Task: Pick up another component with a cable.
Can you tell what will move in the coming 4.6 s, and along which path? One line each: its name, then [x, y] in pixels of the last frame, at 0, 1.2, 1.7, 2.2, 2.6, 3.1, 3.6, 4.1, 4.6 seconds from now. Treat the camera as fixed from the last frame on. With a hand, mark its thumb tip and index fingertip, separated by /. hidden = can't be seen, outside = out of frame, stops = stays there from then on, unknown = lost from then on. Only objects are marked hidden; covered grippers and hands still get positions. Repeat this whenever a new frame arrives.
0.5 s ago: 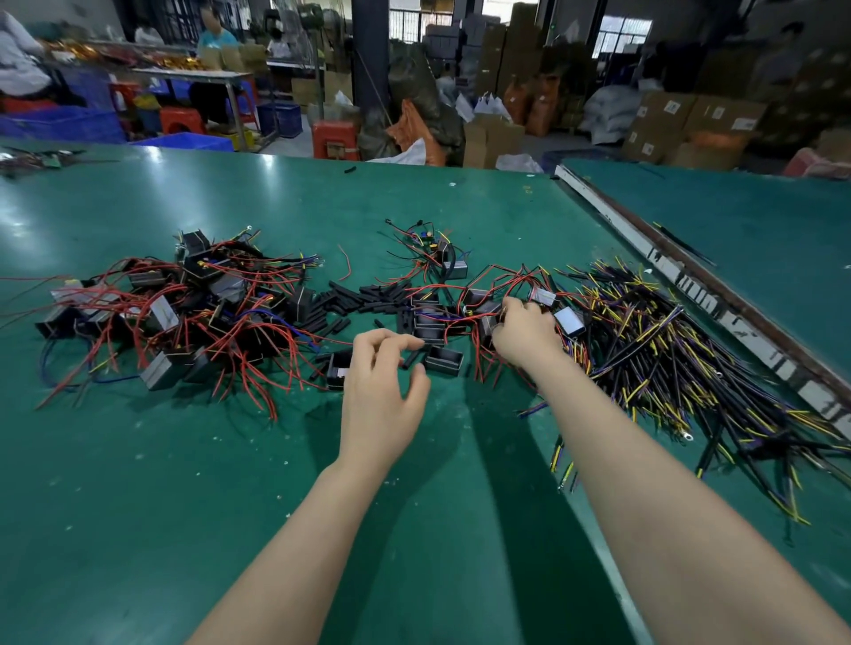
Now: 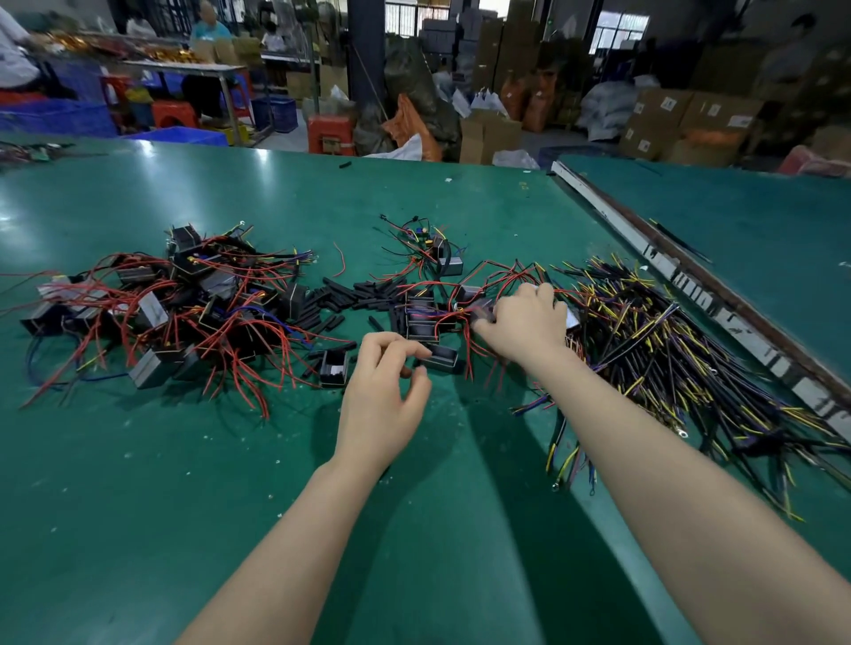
small circuit component with red and black wires: hidden hidden hidden [437, 314] [437, 313] [549, 107] [496, 240] [472, 342] [496, 333]
dark ribbed rectangular housing: [440, 358] [440, 358] [440, 358] [440, 358] [440, 358] [440, 358] [440, 358] [438, 346] [446, 340]
left hand: [419, 369]/[426, 355] [421, 365]/[426, 350] [424, 364]/[427, 355] [415, 362]/[420, 351] [398, 355]/[400, 334] [379, 346]/[383, 329] [416, 370]/[422, 354] [450, 362]/[413, 338] [466, 346]/[418, 335]
right hand: [475, 317]/[504, 320] [522, 326]/[549, 317] [467, 300]/[483, 290] [525, 293]/[508, 280] [432, 317]/[452, 320] [542, 113]/[552, 115] [494, 245]/[503, 234] [465, 334]/[464, 327] [491, 335]/[493, 320]

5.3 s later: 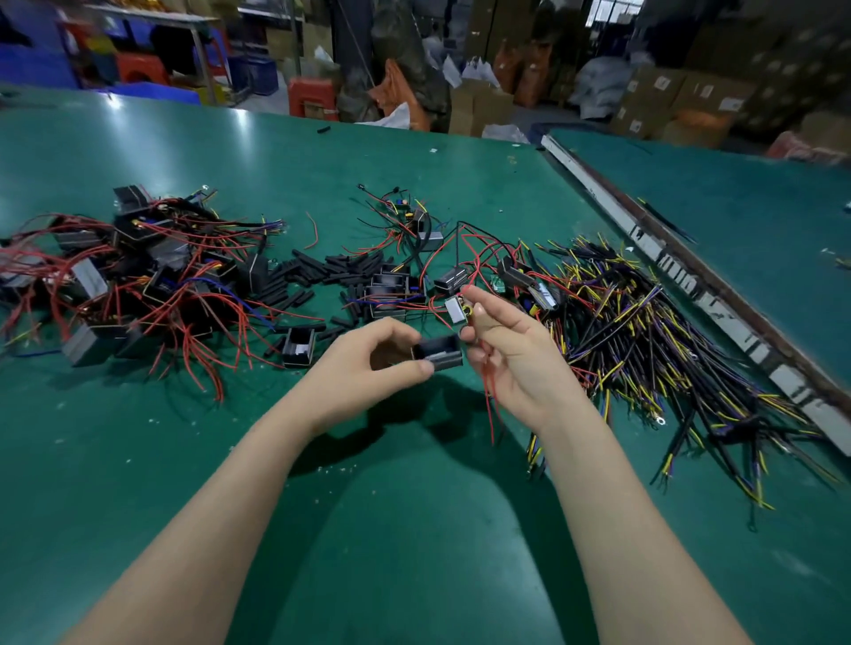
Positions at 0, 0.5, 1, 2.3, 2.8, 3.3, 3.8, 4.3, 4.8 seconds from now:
small circuit component with red and black wires: [459, 310] [448, 337] [456, 340] [454, 341] [460, 334] [471, 309] [486, 293] [456, 313] [444, 326]
dark ribbed rectangular housing: [439, 352] [423, 376] [403, 358] [403, 358] [403, 358] [403, 358] [403, 358] [403, 358] hidden
dark ribbed rectangular housing: [388, 283] [388, 283] [388, 283] [388, 283] [388, 283] [394, 284] [409, 261] [439, 330] [436, 340]
left hand: [431, 367]/[424, 353] [415, 357]/[418, 330] [400, 331]/[393, 294] [380, 255]/[384, 253] [385, 261]/[394, 262] [379, 295]/[381, 295] [386, 280]/[389, 270] [435, 343]/[444, 293] [440, 350]/[438, 325]
right hand: [464, 315]/[458, 295] [450, 337]/[445, 325] [452, 340]/[453, 325] [453, 344]/[453, 329] [458, 339]/[461, 323] [473, 318]/[484, 306] [486, 304]/[505, 292] [455, 325]/[468, 313] [447, 335]/[460, 331]

